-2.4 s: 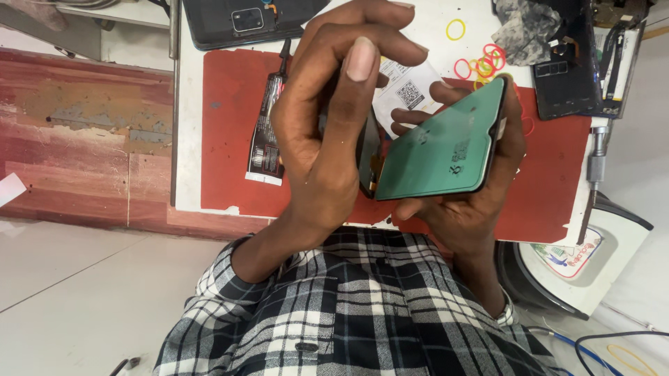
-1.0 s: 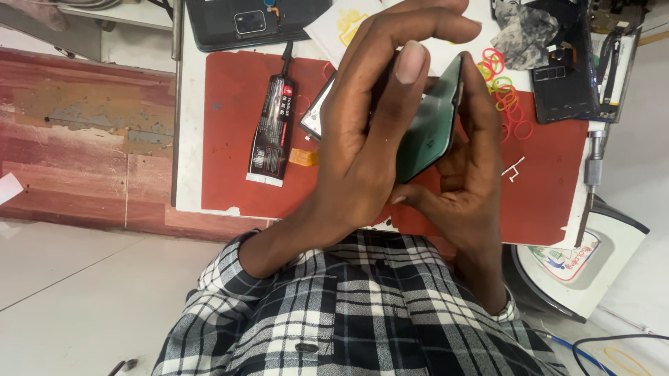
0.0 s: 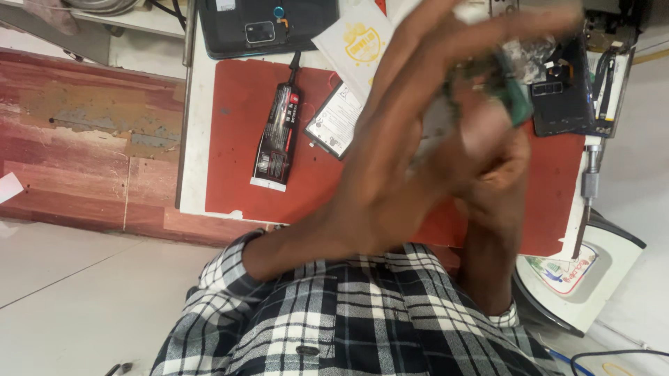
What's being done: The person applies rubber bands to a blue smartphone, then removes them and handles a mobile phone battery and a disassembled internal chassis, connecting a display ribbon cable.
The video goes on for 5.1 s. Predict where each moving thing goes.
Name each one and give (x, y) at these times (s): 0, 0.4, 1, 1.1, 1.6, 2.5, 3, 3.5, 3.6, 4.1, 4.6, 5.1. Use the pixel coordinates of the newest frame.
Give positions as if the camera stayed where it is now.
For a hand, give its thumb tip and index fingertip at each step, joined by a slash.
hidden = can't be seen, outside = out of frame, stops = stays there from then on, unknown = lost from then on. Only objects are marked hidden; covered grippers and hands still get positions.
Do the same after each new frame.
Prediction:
green phone display panel with ribbon cable: (512, 104) hidden hidden hidden hidden (540, 163) (529, 166) (532, 161) (532, 161) (538, 156) (539, 159) (541, 161)
phone chassis with exposed circuit boards: (450, 115) (552, 146) (534, 136) (529, 135) (514, 130) (511, 136) (506, 132) (505, 129) (505, 129) (507, 130) (512, 130) (514, 131)
left hand: (480, 115)/(515, 45) (436, 235)/(455, 211) (446, 230)/(463, 213) (449, 227)/(468, 212) (445, 228)/(450, 209) (463, 260)/(467, 130) (465, 266)/(429, 105) (457, 265)/(470, 209) (455, 265)/(470, 211) (450, 251)/(451, 219) (445, 226)/(454, 202) (442, 229)/(459, 211)
right hand: (447, 174)/(480, 90) (620, 184)/(560, 68) (592, 162)/(519, 88) (591, 159)/(506, 91) (570, 156)/(491, 83) (547, 177)/(509, 81) (569, 155)/(510, 84) (580, 153)/(499, 86) (578, 149)/(498, 84) (573, 155)/(503, 82) (586, 153)/(501, 87) (583, 154)/(498, 92)

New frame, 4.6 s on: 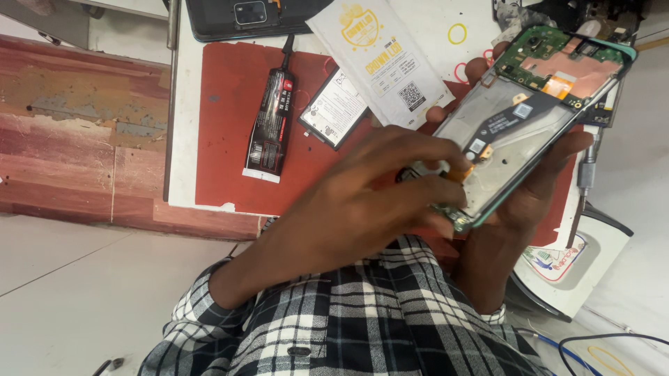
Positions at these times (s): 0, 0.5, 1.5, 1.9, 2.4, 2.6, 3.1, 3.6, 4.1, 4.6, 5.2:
green phone display panel with ribbon cable: (539, 155) (541, 156) (523, 159) (525, 150) (521, 150) (523, 151) (528, 152) (517, 149) stops
phone chassis with exposed circuit boards: (514, 123) (516, 125) (504, 130) (503, 128) (499, 128) (499, 128) (503, 135) (494, 132) stops
left hand: (441, 224)/(452, 200) (438, 227)/(457, 209) (437, 218)/(447, 204) (435, 219)/(455, 198) (436, 217)/(429, 211) (439, 214)/(428, 210) (431, 220)/(446, 201) (428, 216)/(443, 202) (431, 217)/(436, 206) (441, 215)/(444, 198) (448, 239)/(439, 140)
right hand: (590, 149)/(502, 78) (586, 150)/(499, 83) (565, 139)/(494, 81) (560, 142)/(483, 86) (555, 144)/(491, 88) (553, 146)/(500, 78) (565, 145)/(489, 77) (551, 146)/(479, 88) (551, 143)/(478, 85) (550, 144)/(479, 80) (563, 139)/(498, 84)

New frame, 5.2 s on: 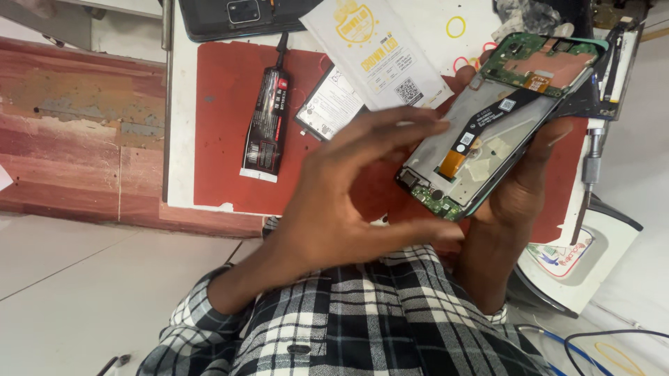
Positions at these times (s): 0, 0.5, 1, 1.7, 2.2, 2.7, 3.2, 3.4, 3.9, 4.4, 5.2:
green phone display panel with ribbon cable: (523, 144) (505, 123) (518, 126) (504, 121) (489, 122) (486, 119) (501, 142) (552, 150) (543, 153) (537, 154) (536, 148)
phone chassis with exposed circuit boards: (497, 125) (474, 112) (428, 107) (425, 110) (434, 112) (452, 115) (472, 121) (498, 126) (508, 131) (507, 128) (509, 122)
left hand: (447, 236)/(437, 136) (415, 226)/(420, 101) (402, 227)/(408, 93) (398, 225)/(409, 92) (403, 225)/(411, 163) (399, 233)/(406, 85) (411, 243)/(419, 94) (433, 247)/(429, 104) (448, 253)/(438, 177) (431, 225)/(442, 204) (444, 220)/(442, 186)
right hand: (566, 132)/(499, 77) (485, 165)/(503, 79) (474, 175)/(543, 70) (458, 164)/(534, 68) (440, 168)/(528, 71) (442, 176)/(499, 73) (471, 204)/(498, 78) (496, 169)/(519, 106) (567, 159)/(518, 81) (551, 163)/(489, 76) (556, 153)/(501, 78)

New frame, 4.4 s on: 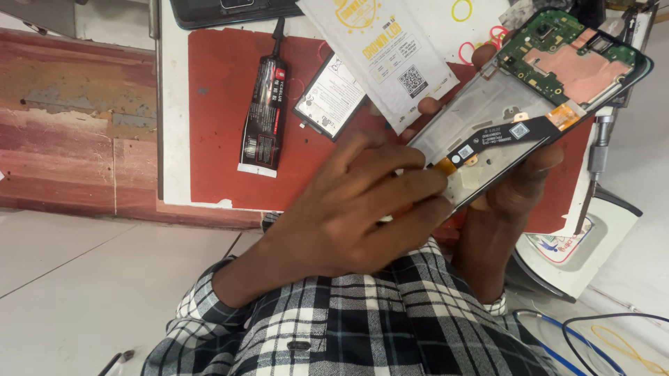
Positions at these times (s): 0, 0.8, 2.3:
green phone display panel with ribbon cable: (544, 146) (542, 139) (411, 130)
phone chassis with exposed circuit boards: (514, 120) (516, 114) (401, 127)
left hand: (433, 223)/(445, 202) (447, 218)/(444, 183) (402, 211)/(390, 59)
right hand: (560, 157)/(494, 63) (564, 146)/(506, 65) (389, 200)/(438, 92)

